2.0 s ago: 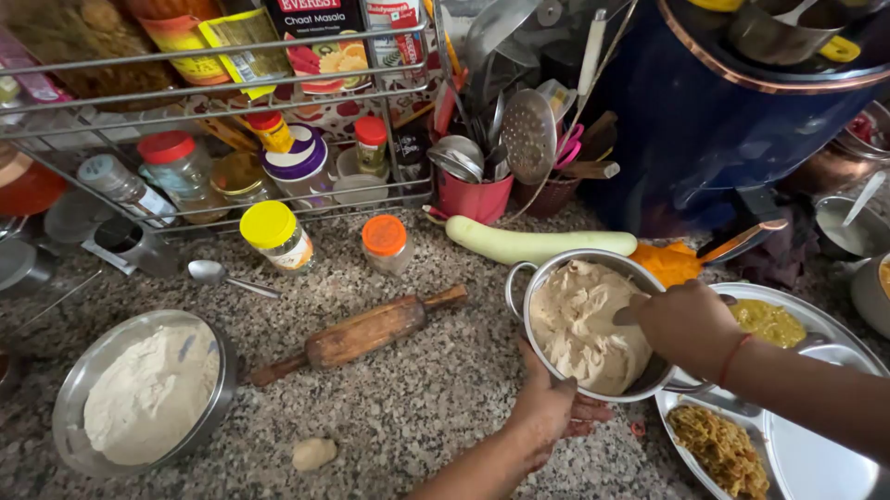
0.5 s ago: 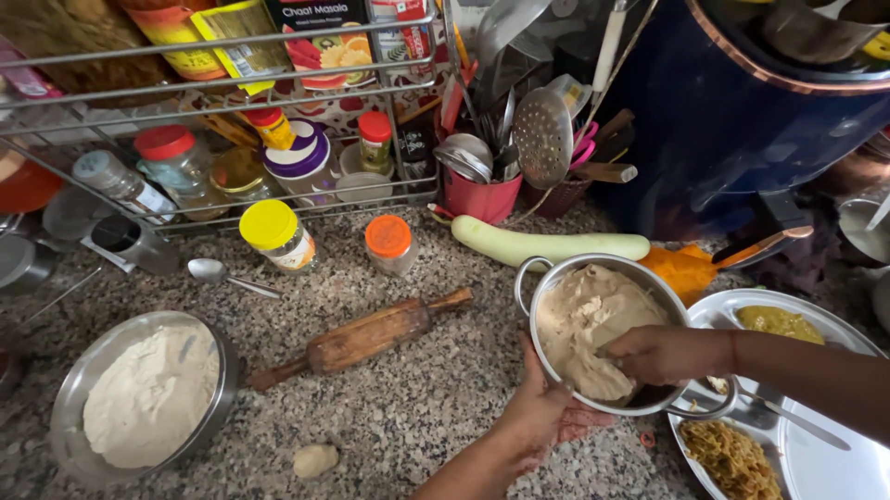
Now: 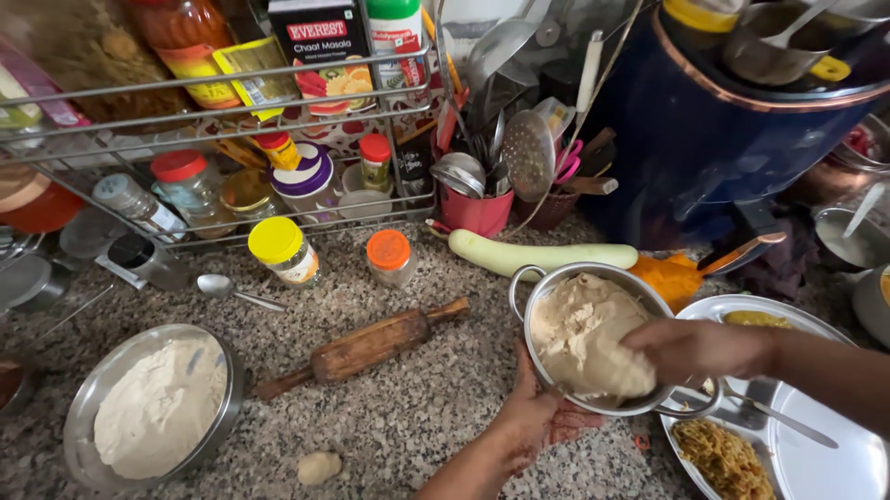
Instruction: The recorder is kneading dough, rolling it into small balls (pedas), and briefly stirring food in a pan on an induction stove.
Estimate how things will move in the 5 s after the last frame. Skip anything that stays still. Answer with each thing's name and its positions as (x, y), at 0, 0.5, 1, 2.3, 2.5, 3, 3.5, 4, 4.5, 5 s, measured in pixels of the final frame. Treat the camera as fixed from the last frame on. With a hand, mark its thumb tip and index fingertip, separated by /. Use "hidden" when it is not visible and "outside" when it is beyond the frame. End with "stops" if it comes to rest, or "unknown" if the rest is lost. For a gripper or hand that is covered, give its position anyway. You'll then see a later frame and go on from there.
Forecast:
steel pot of dough: (604, 339) (618, 423) stops
long steel spoon: (751, 403) (793, 453) outside hidden hidden hidden hidden hidden hidden hidden
dough ball: (623, 372) (574, 414) (479, 494) outside hidden hidden outside (370, 465) outside outside
left hand: (562, 383)/(517, 344) (514, 363)/(477, 299) (467, 480)/(497, 429) outside/(226, 470) unknown
right hand: (656, 361)/(633, 350) (696, 406)/(648, 363) (658, 431)/(648, 387) outside unknown

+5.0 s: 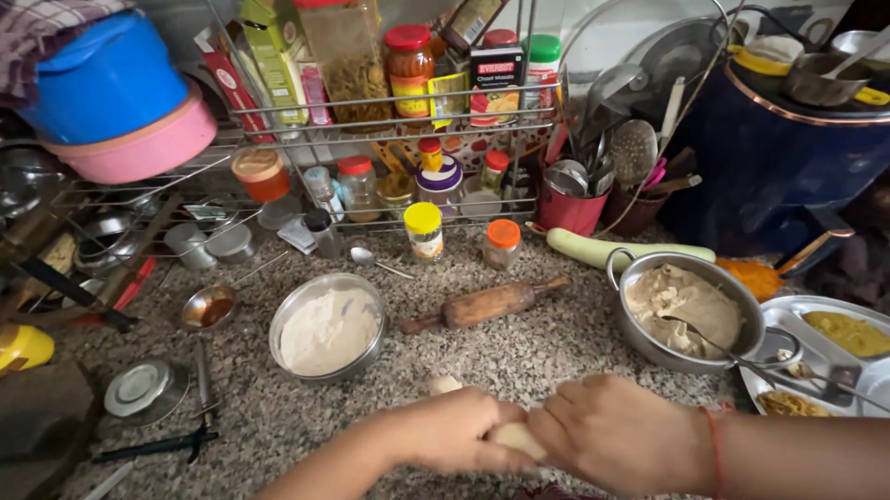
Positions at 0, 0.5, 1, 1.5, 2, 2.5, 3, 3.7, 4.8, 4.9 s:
dough ball: (517, 439) (342, 314) (466, 378) (503, 373) (584, 361) hidden hidden (517, 344) (510, 406) (529, 404)
small dough scrap: hidden (610, 404) (598, 404) hidden hidden hidden hidden (608, 422) stops
left hand: (525, 474)/(517, 449) (380, 318)/(393, 304) (462, 363)/(455, 307) (453, 324)/(523, 243) (536, 346)/(546, 201) (512, 338)/(547, 198) (441, 301)/(519, 203) (456, 267)/(528, 255) (530, 399)/(511, 381) (544, 398)/(532, 405)
right hand: (558, 459)/(561, 431) (615, 386)/(590, 417) (579, 396)/(566, 373) (533, 371)/(512, 290) (563, 352)/(637, 225) (566, 317)/(619, 242) (530, 437)/(528, 305) (532, 340)/(497, 276) (556, 411)/(547, 398) (551, 413)/(539, 399)

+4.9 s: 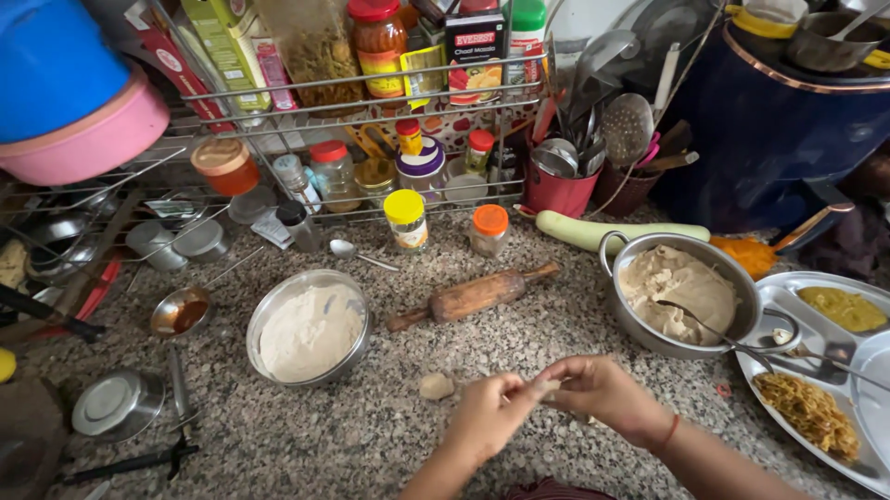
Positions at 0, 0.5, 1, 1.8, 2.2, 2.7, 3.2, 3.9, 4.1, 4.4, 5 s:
steel pot of dough: (684, 294) (684, 294) (684, 294) (684, 294) (684, 294) (684, 294) (684, 294) (681, 281) stops
long steel spoon: (743, 347) (743, 347) (743, 347) (743, 347) (743, 347) (743, 347) (807, 342) (699, 294) (717, 305) (705, 309) (795, 251)
dough ball: (526, 393) (531, 411) (520, 400) (506, 407) (510, 415) (365, 409) (373, 403) stops
small dough scrap: (609, 410) (609, 410) (609, 410) (609, 410) (606, 410) (562, 360) (501, 372) (645, 359) (646, 352) (650, 349) (651, 346)
left hand: (542, 388)/(529, 393) (548, 404)/(540, 430) (532, 404)/(531, 407) (524, 418)/(504, 370) (516, 427)/(502, 396) (458, 408)/(432, 373) (494, 343)/(498, 327) (641, 317)/(656, 338) (638, 317)/(658, 336) (640, 320)/(660, 341) (633, 315)/(654, 331)
right hand: (549, 402)/(536, 387) (553, 413)/(541, 401) (566, 400)/(554, 394) (624, 392)/(615, 381) (601, 432)/(592, 402) (568, 381)/(553, 348) (691, 296)/(701, 293) (695, 296)/(698, 294) (687, 310)/(691, 309) (674, 314)/(665, 313) (716, 245)/(715, 255)

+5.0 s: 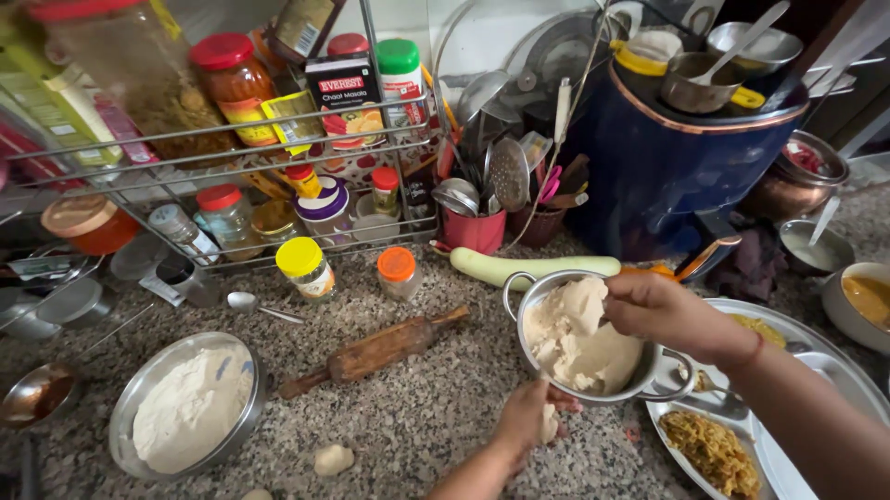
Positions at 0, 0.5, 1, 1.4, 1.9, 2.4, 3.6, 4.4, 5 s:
steel pot of dough: (588, 335) (580, 360) stops
long steel spoon: (667, 326) (688, 437) (695, 421) (652, 448) outside stops
dough ball: (585, 303) (504, 412) (432, 423) (409, 447) (391, 493) outside outside (342, 486) (313, 462)
left hand: (543, 375)/(566, 390) (502, 369)/(516, 358) (437, 402)/(440, 391) (378, 417)/(376, 361) outside/(366, 387) outside/(208, 428) unknown
right hand: (605, 310)/(605, 320) (549, 431)/(510, 393) (616, 367)/(588, 324) (541, 380)/(536, 352) outside/(249, 450) (293, 439)/(320, 313) unknown

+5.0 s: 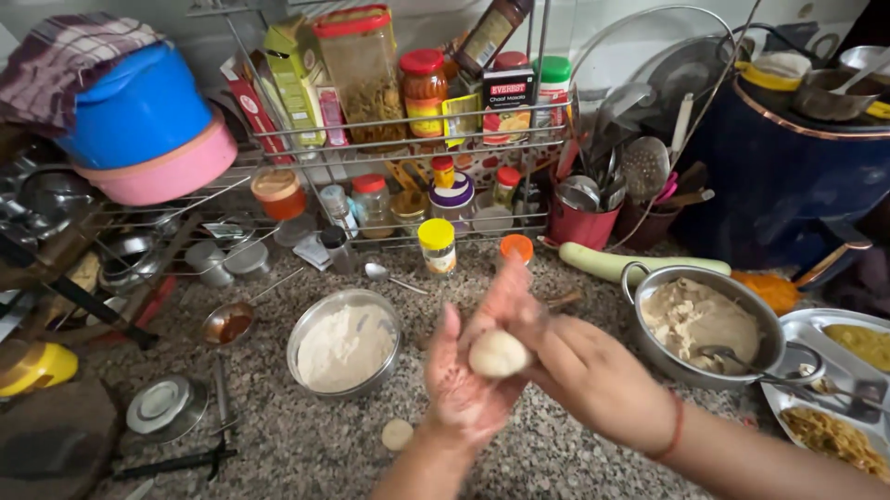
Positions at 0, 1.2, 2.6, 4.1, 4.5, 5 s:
steel pot of dough: (705, 325) (705, 325) (710, 293) (694, 319) (718, 314) (718, 314)
long steel spoon: (784, 381) (784, 381) (672, 292) (830, 325) (842, 334) (844, 375)
dough ball: (498, 353) (483, 392) (495, 361) stops
dough ball: hidden hidden hidden (747, 247) (657, 328) (617, 370)
left hand: (416, 301)/(489, 254) (507, 392)/(502, 365) (651, 321)/(632, 302) (625, 314)/(621, 309) (609, 282)/(655, 297) (613, 361)/(620, 341)
right hand: (526, 365)/(520, 310) (621, 441)/(596, 408) (681, 306)/(681, 311) (778, 261)/(765, 279) (702, 336)/(681, 322) (726, 335)/(720, 325)

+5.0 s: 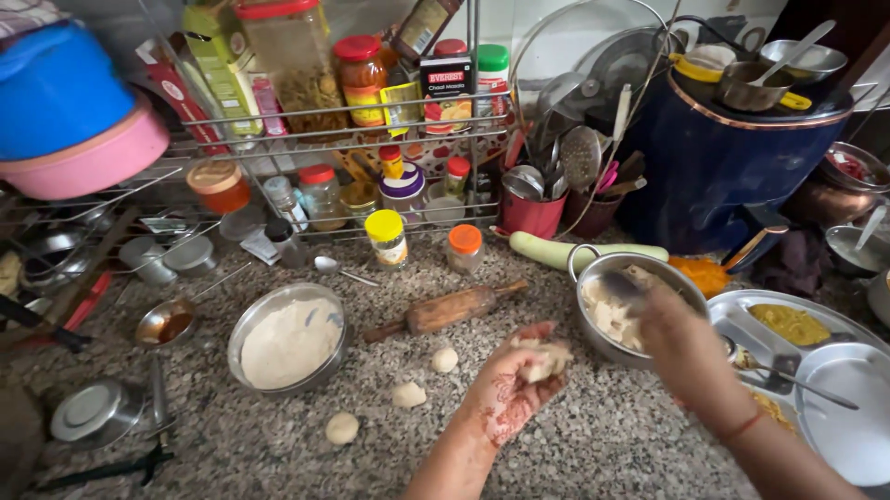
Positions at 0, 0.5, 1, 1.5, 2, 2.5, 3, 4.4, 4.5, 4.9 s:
long steel spoon: (737, 356) (733, 372) (692, 356) stops
dough ball: (542, 360) (489, 394) hidden hidden hidden (528, 286) (544, 313) (474, 438) (505, 427) (469, 315)
left hand: (538, 351)/(547, 331) (476, 361)/(474, 332) (453, 338)/(484, 277) (398, 325)/(506, 221) (368, 265)/(493, 170) (531, 271)/(421, 147) (315, 344)/(411, 138) (476, 467)/(475, 445) (487, 437)/(489, 416) (470, 312)/(474, 296)
right hand: (642, 322)/(638, 313) (662, 342)/(664, 338) (463, 432)/(427, 381) (497, 405)/(468, 342) (503, 261)/(510, 193) (683, 265)/(515, 182) (670, 234)/(509, 157) (515, 466)/(521, 446) (522, 453)/(529, 458) (640, 385)/(608, 416)

